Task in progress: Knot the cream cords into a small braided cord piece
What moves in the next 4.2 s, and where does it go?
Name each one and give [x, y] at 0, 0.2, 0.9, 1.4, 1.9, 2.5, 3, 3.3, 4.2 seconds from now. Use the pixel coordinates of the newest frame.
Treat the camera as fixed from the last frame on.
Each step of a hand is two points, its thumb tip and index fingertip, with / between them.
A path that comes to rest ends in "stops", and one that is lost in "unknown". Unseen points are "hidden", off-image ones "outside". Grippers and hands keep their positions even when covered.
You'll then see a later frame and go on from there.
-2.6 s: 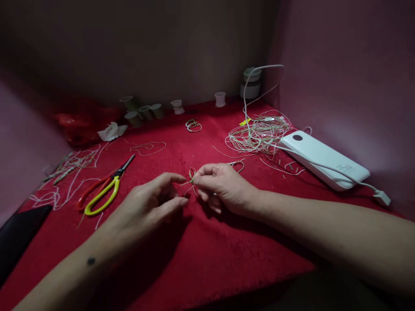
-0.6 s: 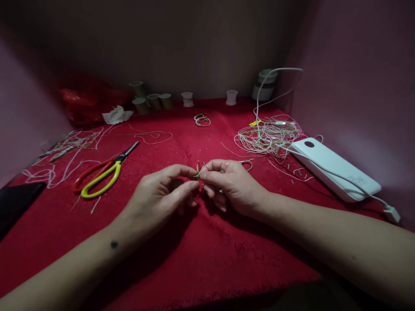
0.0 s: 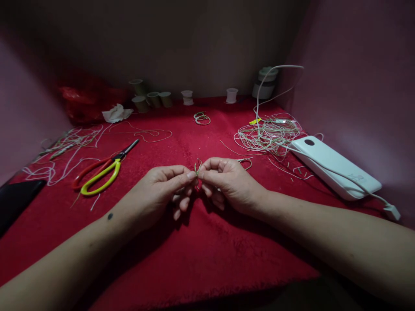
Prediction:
small knotted cream cord piece: [197, 174] [197, 175] [197, 177] [196, 178] [195, 178] [196, 180] [195, 181] [194, 182] [195, 179]
left hand: [198, 173]/[195, 191] [198, 176]/[191, 194] [197, 179]/[194, 188] [197, 177]/[192, 187] [199, 183]/[194, 188] [198, 177]/[192, 190] [197, 176]/[192, 188] stops

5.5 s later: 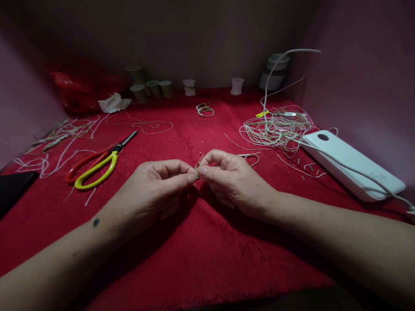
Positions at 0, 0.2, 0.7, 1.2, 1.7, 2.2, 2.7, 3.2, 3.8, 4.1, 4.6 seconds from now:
small knotted cream cord piece: [197, 175] [197, 175] [196, 175] [196, 177] [195, 171] [216, 165] [218, 164] [217, 165] [218, 170] [216, 168] [213, 172]
left hand: [200, 174]/[195, 182] [201, 174]/[193, 184] [201, 177]/[193, 187] [198, 176]/[192, 188] [201, 174]/[200, 184] [222, 163]/[214, 178] [219, 159]/[213, 173] [216, 163]/[211, 175] [216, 171]/[214, 180] [215, 169]/[211, 176] [213, 170]/[206, 175]
right hand: [194, 169]/[205, 173] [196, 173]/[205, 174] [195, 171]/[202, 174] [198, 167]/[204, 172] [198, 172]/[198, 180] [214, 159]/[223, 170] [219, 156]/[227, 164] [219, 160]/[224, 166] [218, 163]/[223, 169] [218, 162]/[222, 166] [230, 154]/[229, 155]

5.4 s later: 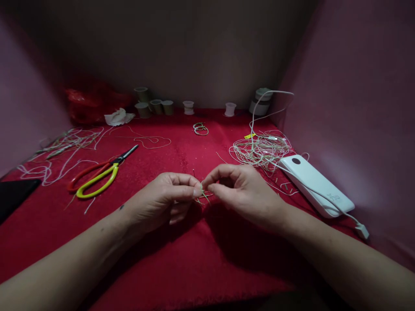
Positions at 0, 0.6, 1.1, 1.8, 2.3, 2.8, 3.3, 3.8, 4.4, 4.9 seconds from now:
right hand: [211, 185]/[206, 187] [206, 195]/[209, 197] [207, 195]/[211, 193] [209, 197]/[213, 196] [207, 194]/[211, 195] [208, 194]/[211, 194] [207, 194]/[211, 193] [207, 198]/[211, 196] [207, 198]/[210, 197] [204, 200]/[206, 200]

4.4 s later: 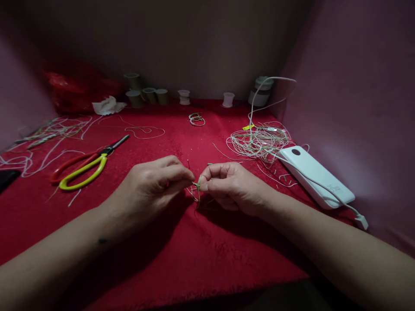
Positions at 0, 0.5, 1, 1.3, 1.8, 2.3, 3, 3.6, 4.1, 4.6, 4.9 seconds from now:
small knotted cream cord piece: [198, 186] [198, 184] [196, 181] [195, 181] [196, 180] [199, 181] [198, 178] [198, 176] [200, 177] [199, 178] [196, 176]
left hand: [193, 184]/[194, 188] [196, 179]/[194, 182] [196, 180]/[197, 190] [193, 180]/[194, 187] [194, 180]/[197, 189] [197, 182]/[197, 188] [195, 178]/[201, 187] [197, 177]/[197, 180] [199, 184]/[200, 184] [199, 180]/[198, 184] [198, 177]/[196, 181]
right hand: [201, 188]/[205, 188] [199, 192]/[200, 192] [204, 187]/[204, 189] [207, 188]/[203, 190] [208, 188]/[203, 191] [209, 189]/[207, 188] [210, 186]/[207, 185] [213, 182]/[211, 185] [212, 184]/[210, 187] [211, 184]/[210, 188] [212, 180]/[213, 182]

